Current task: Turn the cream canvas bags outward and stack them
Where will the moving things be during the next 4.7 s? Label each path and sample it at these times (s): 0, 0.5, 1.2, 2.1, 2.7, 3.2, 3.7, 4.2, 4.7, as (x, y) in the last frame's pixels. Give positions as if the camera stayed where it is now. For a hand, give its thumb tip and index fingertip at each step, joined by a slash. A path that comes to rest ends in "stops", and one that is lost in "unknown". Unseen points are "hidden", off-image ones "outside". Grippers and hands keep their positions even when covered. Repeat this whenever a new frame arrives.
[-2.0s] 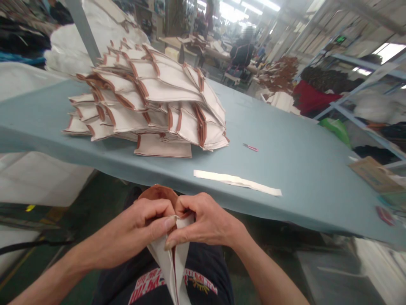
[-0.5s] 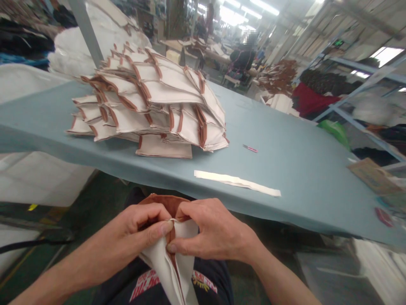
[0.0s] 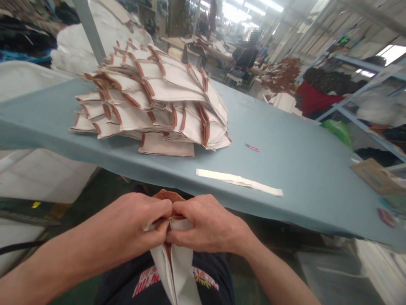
cream canvas bag with brown lining: (171, 252) (176, 239) (175, 237) (177, 235) (170, 235) (168, 234) (170, 226) (172, 219) (181, 236)
left hand: (158, 219)/(153, 236) (165, 215)/(166, 232) (155, 219)/(177, 228) (164, 216)/(163, 235) (179, 202)/(152, 225) (172, 214)/(146, 237) unknown
right hand: (165, 235)/(174, 230) (177, 225)/(192, 222) (170, 258)/(190, 232) (172, 223)/(191, 235) (181, 211)/(185, 225) (179, 204)/(175, 211) (171, 181)/(175, 185) (166, 206)/(180, 219) (174, 220)/(184, 224)

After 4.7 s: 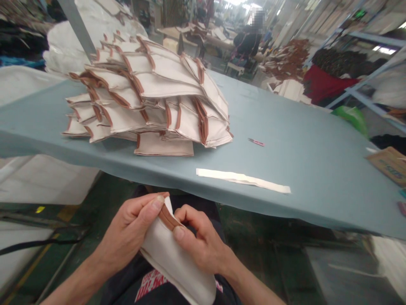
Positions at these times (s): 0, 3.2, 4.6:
cream canvas bag with brown lining: (215, 92) (215, 92) (307, 55)
left hand: (164, 198)/(160, 226) (97, 129)/(95, 129) (118, 140)/(118, 150)
right hand: (166, 236)/(179, 236) (185, 163)/(196, 171) outside/(355, 26)

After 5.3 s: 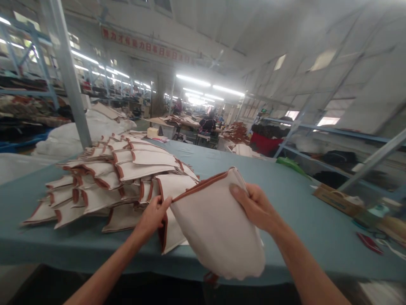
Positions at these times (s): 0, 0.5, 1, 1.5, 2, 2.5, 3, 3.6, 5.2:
cream canvas bag with brown lining: (219, 227) (241, 279) outside outside outside outside outside outside outside
left hand: (171, 197)/(168, 198) (167, 212)/(163, 210) (145, 299)/(151, 269) outside outside outside outside outside unknown
right hand: (230, 184)/(229, 201) (246, 248)/(250, 279) (170, 291)/outside outside outside outside outside outside outside

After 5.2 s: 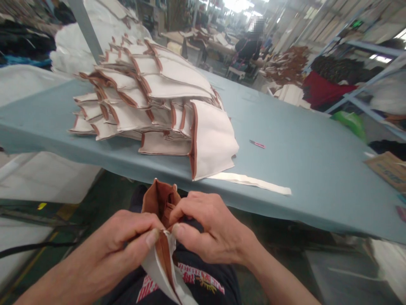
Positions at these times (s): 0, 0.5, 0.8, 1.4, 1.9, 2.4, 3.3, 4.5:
cream canvas bag with brown lining: hidden (182, 235) (205, 212) (224, 191) stops
cream canvas bag with brown lining: (213, 139) (213, 139) (213, 139) (215, 137) (219, 131) (216, 137) (214, 140) (214, 140)
right hand: (168, 227)/(174, 238) (150, 248)/(168, 230) (213, 189)/(213, 189) (229, 174)/(227, 172) (220, 179)/(220, 175) (211, 176)/(211, 174) (213, 173)/(213, 177) (296, 166)/(290, 165)

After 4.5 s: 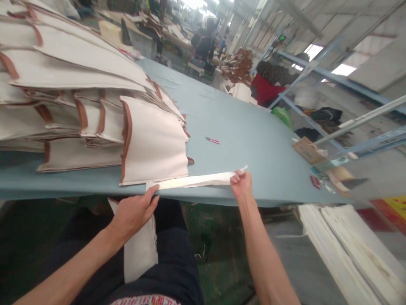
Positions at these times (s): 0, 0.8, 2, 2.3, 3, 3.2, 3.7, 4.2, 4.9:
cream canvas bag with brown lining: (138, 243) (133, 251) (106, 267) (96, 277) (74, 291) (70, 296) outside (71, 295) (80, 284)
white fabric strip: (200, 180) (178, 194) (106, 249) (73, 267) (89, 273) (80, 285) (83, 304) (84, 297) (94, 281)
left hand: (154, 197)/(154, 188) (164, 236)/(161, 248) (124, 261)/(129, 280) (119, 268)/(129, 280) outside outside (65, 289)/outside (66, 281)/outside (71, 270)/outside
right hand: (242, 161)/(238, 160) (197, 168)/(178, 189) (92, 259)/(98, 258) (60, 267)/(69, 277) (81, 266)/(99, 279) (67, 280)/(90, 289) (78, 297)/outside (73, 292)/(93, 298) (79, 281)/(99, 284)

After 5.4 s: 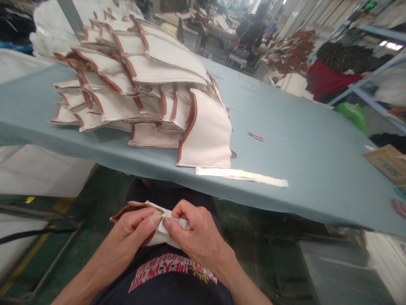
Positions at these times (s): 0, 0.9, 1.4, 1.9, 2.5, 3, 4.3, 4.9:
cream canvas bag with brown lining: (155, 227) (156, 224) (153, 231) (156, 230) (167, 233) (163, 234) (157, 242) (150, 245)
white fabric strip: (174, 225) (174, 227) (170, 231) (180, 238) (186, 262) (176, 264) (163, 268) (162, 268)
left hand: (164, 215)/(159, 237) (164, 225)/(168, 236) (164, 219)/(167, 231) (170, 215)/(172, 232) (171, 226)/(168, 246) (159, 219)/(163, 234) (140, 237)/(169, 226) unknown
right hand: (164, 223)/(175, 228) (166, 223)/(178, 227) (165, 214)/(176, 226) (174, 201)/(181, 217) (159, 241)/(176, 217) (164, 228)/(179, 225) (162, 224)/(168, 228) (167, 221)/(162, 228)

